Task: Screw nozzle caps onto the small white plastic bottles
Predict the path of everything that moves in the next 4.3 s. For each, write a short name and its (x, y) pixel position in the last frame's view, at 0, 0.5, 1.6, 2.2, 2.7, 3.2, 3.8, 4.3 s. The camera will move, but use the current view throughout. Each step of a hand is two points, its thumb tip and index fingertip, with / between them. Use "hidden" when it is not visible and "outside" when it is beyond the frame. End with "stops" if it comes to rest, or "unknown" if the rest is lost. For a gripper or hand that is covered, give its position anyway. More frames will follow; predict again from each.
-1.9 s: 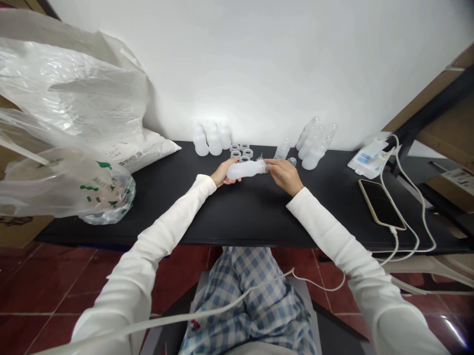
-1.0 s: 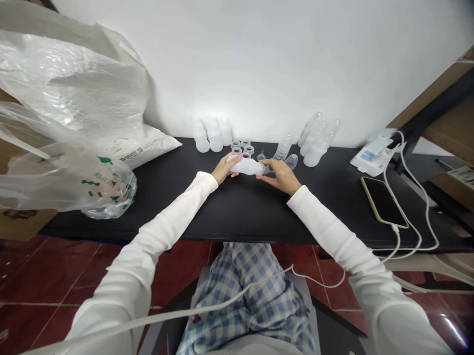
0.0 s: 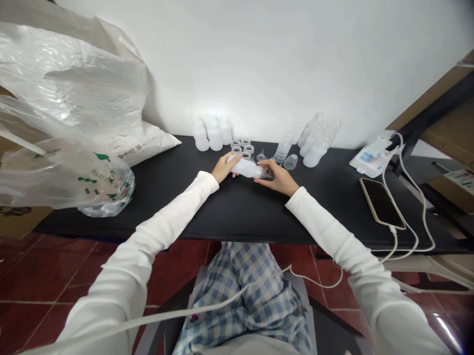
small white plastic bottle: (244, 167) (244, 165) (232, 157) (235, 159) (238, 166) (239, 166) (245, 168) (243, 163)
screw collar with clear nozzle: (261, 173) (265, 169) (249, 160) (251, 163) (254, 170) (255, 171) (265, 173) (260, 165)
clear dome cap: (291, 162) (291, 162) (295, 154) (268, 166) (263, 172) (264, 172) (272, 174) (269, 166)
left hand: (244, 155)/(241, 161) (246, 163)/(242, 158) (224, 142)/(225, 151) (229, 144)/(230, 153) (234, 153)/(233, 162) (236, 150)/(234, 158) (248, 163)/(243, 160) (246, 153)/(240, 159)
right hand: (255, 181)/(257, 166) (260, 171)/(264, 164) (289, 156)/(293, 150) (262, 169)/(265, 161) (262, 177)/(258, 177) (262, 179)/(256, 177) (269, 162)/(273, 169) (261, 171)/(265, 160)

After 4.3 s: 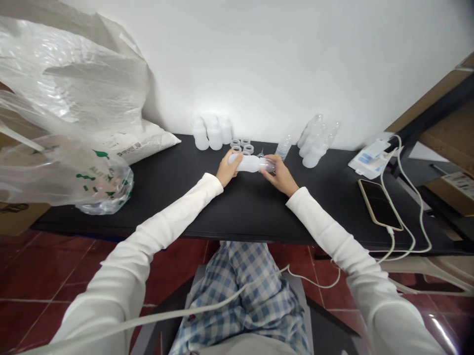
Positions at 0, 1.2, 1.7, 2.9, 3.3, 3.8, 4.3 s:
small white plastic bottle: (243, 163) (288, 164) (307, 162) (311, 160) stops
screw collar with clear nozzle: (260, 165) (305, 152) hidden hidden hidden hidden hidden
clear dome cap: (268, 166) (317, 148) (327, 142) (330, 138) stops
white screw collar ring: hidden (246, 154) (245, 157) (240, 162) (243, 159) (248, 160) (254, 164)
clear nozzle tip: (277, 170) (277, 170) (277, 170) (277, 170) (277, 162) (263, 166) (258, 163)
left hand: (246, 153)/(240, 158) (251, 177)/(261, 161) (244, 170)/(248, 153) (241, 167)/(241, 160) (239, 152)/(242, 157) (245, 154)/(245, 157) (252, 159)/(250, 160)
right hand: (261, 171)/(265, 160) (303, 145)/(311, 143) (308, 146)/(324, 141) (273, 172)/(276, 167) (275, 167)/(277, 156) (260, 170)/(263, 163) (256, 166)/(258, 163)

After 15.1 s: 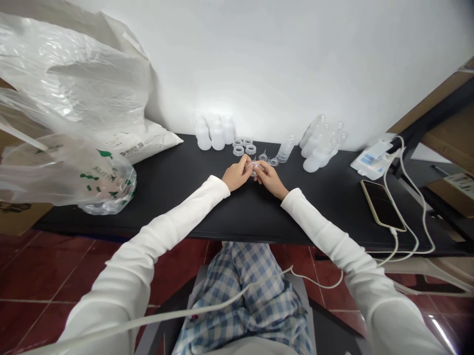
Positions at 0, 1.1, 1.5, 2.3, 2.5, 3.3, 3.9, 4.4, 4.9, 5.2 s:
clear nozzle tip: (255, 170) (254, 167) (255, 168) (263, 165) (266, 166) (269, 164) (266, 163) (267, 167) (267, 165) (268, 170)
small white plastic bottle: (203, 138) (203, 138) (203, 138) (203, 137) (203, 135) (244, 162) (242, 165) (243, 169) (243, 164) (245, 168)
left hand: (252, 167)/(252, 166) (254, 170)/(251, 165) (255, 169)/(252, 165) (211, 143)/(191, 129) (214, 144)/(195, 131) (240, 166)/(248, 153) (245, 172)/(245, 159) (246, 157)/(248, 165) (242, 150)/(240, 159) (246, 154)/(244, 162)
right hand: (253, 166)/(250, 167) (253, 167)/(250, 164) (253, 167)/(251, 164) (261, 164)/(265, 166) (263, 163)/(268, 166) (265, 167)/(264, 157) (267, 166)/(258, 167) (266, 167)/(259, 160) (259, 173)/(260, 160) (258, 175)/(261, 167)

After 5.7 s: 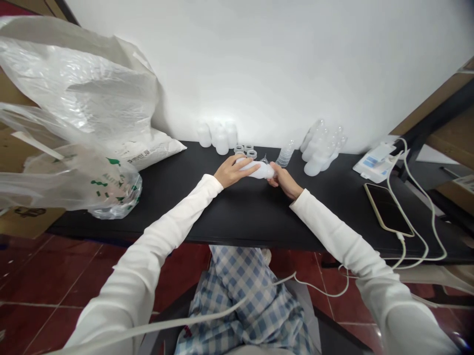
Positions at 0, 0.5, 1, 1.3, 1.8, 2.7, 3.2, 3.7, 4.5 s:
white screw collar ring: (271, 172) (260, 156) (268, 171) (266, 167) (262, 163) (262, 165) (265, 172) (275, 172) (276, 175)
clear nozzle tip: (268, 164) (268, 153) (276, 171) (273, 167) (270, 163) (269, 165) (273, 171) hidden hidden
small white plastic bottle: (253, 170) (243, 162) (249, 173) (248, 170) (244, 167) (244, 167) (246, 174) (259, 174) (260, 175)
clear dome cap: (290, 145) (290, 145) (293, 147) (304, 150) (285, 157) (274, 165) (276, 171) hidden hidden
left hand: (247, 170)/(257, 166) (247, 169)/(245, 154) (253, 179)/(253, 164) (251, 175)/(250, 161) (248, 173)/(246, 159) (248, 173)/(246, 161) (248, 155)/(251, 171) (262, 180)/(261, 167) (263, 182)/(262, 167)
right hand: (270, 159)/(269, 179) (290, 152)/(289, 143) (287, 156)/(286, 145) (297, 149)/(298, 142) (285, 155)/(294, 152) (270, 170)/(273, 161) (266, 168)/(268, 166) unknown

